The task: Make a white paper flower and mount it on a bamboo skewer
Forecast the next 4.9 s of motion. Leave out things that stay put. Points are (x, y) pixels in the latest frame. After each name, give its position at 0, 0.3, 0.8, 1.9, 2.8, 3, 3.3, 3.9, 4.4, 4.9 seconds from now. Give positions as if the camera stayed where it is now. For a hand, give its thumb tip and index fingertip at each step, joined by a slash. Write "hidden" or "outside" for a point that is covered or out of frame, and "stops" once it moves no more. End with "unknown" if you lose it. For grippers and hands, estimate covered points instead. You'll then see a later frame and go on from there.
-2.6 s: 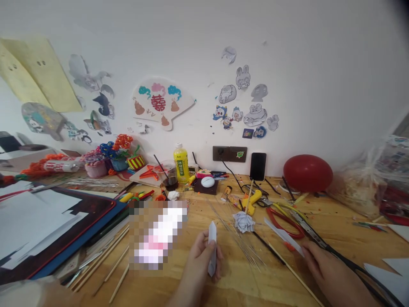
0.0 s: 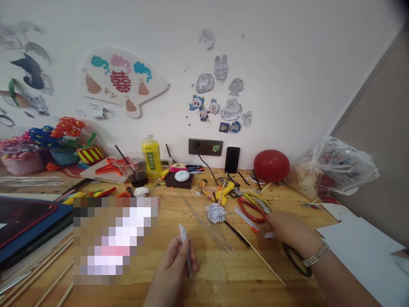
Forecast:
stack of folded white paper strips: (185, 249) (188, 251) (196, 256) (198, 259) (202, 253) (203, 253) (202, 254) (194, 262) (195, 263) (191, 261)
folded white paper strip: (270, 235) (262, 234) (215, 257) (206, 265) hidden hidden hidden hidden hidden hidden
left hand: (193, 238)/(191, 248) (194, 238)/(193, 248) (201, 246)/(205, 255) (199, 248)/(203, 249) (205, 253)/(209, 262) (206, 256)/(212, 264) (208, 255)/(212, 264) (199, 244)/(200, 262) (202, 245)/(202, 263) (197, 246)/(198, 254)
right hand: (271, 229)/(269, 230) (267, 230)/(263, 234) (211, 242)/(213, 245) (206, 251)/(195, 252) (209, 248)/(200, 231) (207, 249)/(199, 235) (207, 248)/(198, 234) outside/(191, 233) outside/(188, 234) (248, 218)/(249, 220)

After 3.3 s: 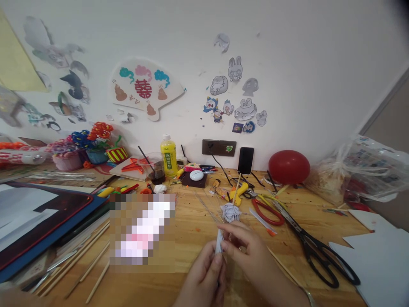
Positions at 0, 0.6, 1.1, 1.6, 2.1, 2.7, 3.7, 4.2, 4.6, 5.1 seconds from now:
stack of folded white paper strips: (219, 249) (211, 256) (212, 257) (209, 255) (210, 259) (210, 257) (215, 263) (214, 263) (213, 260) (217, 259)
folded white paper strip: (261, 221) (261, 221) (261, 221) (258, 216) (253, 208) (220, 255) hidden hidden hidden hidden
left hand: (226, 250)/(228, 260) (216, 239)/(217, 257) (219, 241)/(219, 258) (215, 240)/(214, 249) (215, 243)/(219, 246) (220, 244)/(222, 252) (220, 247)/(223, 260) (215, 242)/(219, 258) (219, 246)/(218, 261) (223, 251)/(224, 262)
right hand: (223, 244)/(214, 230) (216, 300)/(208, 229) outside/(205, 229) (263, 219)/(264, 221) (261, 215)/(260, 222) (228, 256)/(226, 265) (219, 286)/(206, 233) (214, 294)/(206, 231) (222, 278)/(208, 231) (220, 260)/(213, 242)

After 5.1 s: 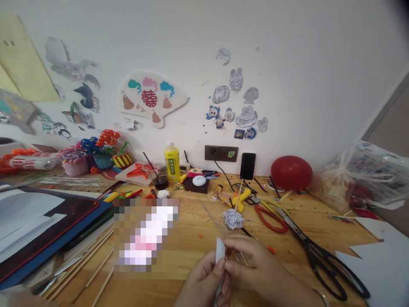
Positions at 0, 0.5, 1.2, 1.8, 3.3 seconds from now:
stack of folded white paper strips: (220, 266) (227, 276) (224, 265) (231, 258) (235, 255)
left hand: (225, 258)/(227, 269) (230, 274)/(237, 293) (229, 262)/(230, 280) (230, 268)/(227, 287) (228, 265)/(224, 283)
right hand: (223, 267)/(216, 249) (231, 268)/(219, 267) (229, 258)/(241, 274) (233, 247)/(250, 268) (242, 236)/(246, 254)

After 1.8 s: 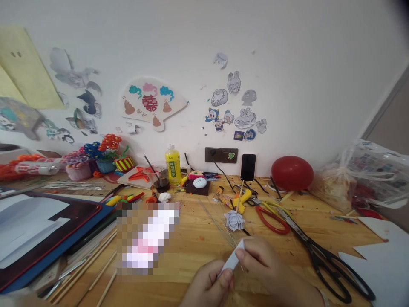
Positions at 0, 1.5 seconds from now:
right hand: (234, 248)/(251, 269) (243, 238)/(247, 255)

